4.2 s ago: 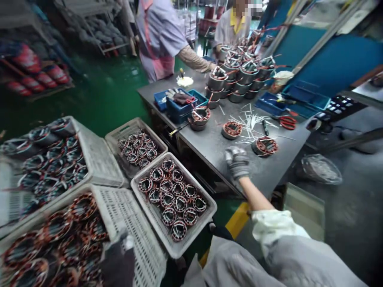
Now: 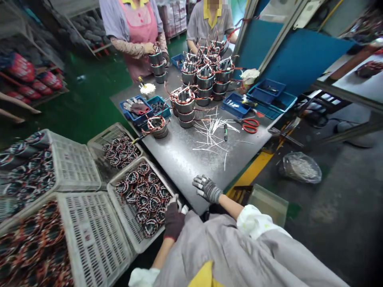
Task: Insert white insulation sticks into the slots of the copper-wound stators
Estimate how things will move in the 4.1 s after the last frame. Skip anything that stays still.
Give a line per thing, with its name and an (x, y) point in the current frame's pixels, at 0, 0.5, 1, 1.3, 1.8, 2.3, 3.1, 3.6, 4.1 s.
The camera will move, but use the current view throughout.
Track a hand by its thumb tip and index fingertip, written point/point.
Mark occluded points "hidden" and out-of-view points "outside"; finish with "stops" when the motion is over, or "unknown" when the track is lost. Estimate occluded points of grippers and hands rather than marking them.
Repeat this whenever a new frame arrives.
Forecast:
green and black marker pen: (226, 132) (225, 127) (222, 134) (247, 108) (272, 84) stops
red-handled scissors: (248, 124) (248, 124) (248, 124) (248, 124) (248, 124) (246, 128) (260, 119) (258, 115) hidden
bunch of white insulation sticks: (212, 128) (212, 128) (212, 125) (221, 119) (220, 124) (231, 129) stops
left hand: (183, 207)/(179, 199) (202, 190)/(187, 187) (203, 138)/(194, 135) (217, 120)/(211, 115) (220, 111)/(219, 108) (235, 113)/(238, 110) (248, 108)/(243, 106) (245, 106)/(241, 107) (228, 123)/(226, 119)
right hand: (198, 192)/(193, 185) (219, 133)/(222, 129) (230, 136)/(227, 132) (254, 106)/(251, 101) (251, 108)/(248, 109) (251, 131)/(248, 127) (263, 123)/(262, 121) (261, 119)/(259, 117) (247, 128)/(241, 127)

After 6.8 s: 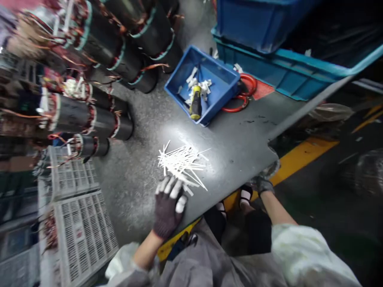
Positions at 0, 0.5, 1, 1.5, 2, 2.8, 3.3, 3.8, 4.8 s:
bunch of white insulation sticks: (181, 162) (193, 164) (218, 184) (270, 201) hidden hidden hidden hidden hidden
round basin of white sticks: hidden hidden (253, 210) (281, 215) (279, 180) (278, 144) stops
stack of stators with lead wires: (84, 118) (84, 118) (84, 118) (84, 118) (84, 118) (84, 118) (84, 118) (85, 126) (108, 179)
left hand: (180, 198)/(182, 182) (191, 154)/(198, 138) (206, 199)/(214, 179) (234, 190)/(230, 161) (198, 174)/(193, 155) (198, 173)/(195, 157) (82, 194)/(79, 172) (74, 117)/(75, 124) (102, 180)/(100, 186)

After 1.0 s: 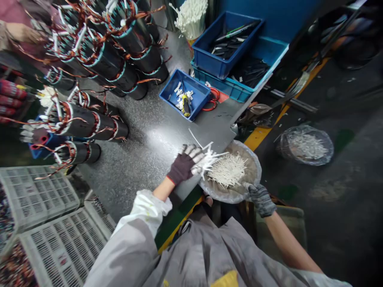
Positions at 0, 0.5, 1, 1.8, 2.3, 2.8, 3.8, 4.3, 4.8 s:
bunch of white insulation sticks: (206, 162) (239, 167) hidden hidden hidden hidden hidden hidden hidden
round basin of white sticks: (230, 171) (245, 169) (242, 151) (238, 131) (238, 131) (238, 131) (238, 131) hidden hidden
stack of stators with lead wires: (84, 122) (84, 122) (84, 122) (84, 122) (84, 122) (87, 131) (131, 164) (125, 168) (136, 163)
left hand: (201, 171)/(204, 156) (218, 158)/(213, 141) (194, 154)/(188, 143) (193, 154)/(188, 144) (113, 177)/(103, 163) (86, 122)/(83, 129) (141, 156)/(131, 166) (116, 169)/(116, 161) (106, 160)/(110, 155)
right hand: (243, 182)/(242, 184) (258, 183)/(257, 185) unknown

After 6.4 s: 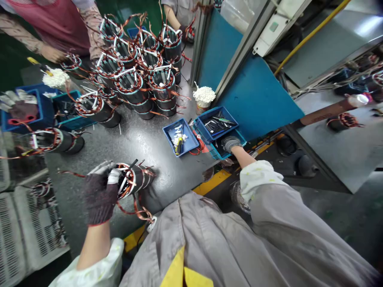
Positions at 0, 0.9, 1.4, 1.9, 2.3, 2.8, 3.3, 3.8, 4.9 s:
right hand: (222, 147)/(225, 143) (152, 161)/(148, 160) (175, 161)/(172, 158) (222, 145)/(222, 143) (207, 154)/(206, 153) (159, 168)/(157, 169) (156, 170)/(153, 169) (161, 166)/(161, 167) (183, 156)/(180, 153)

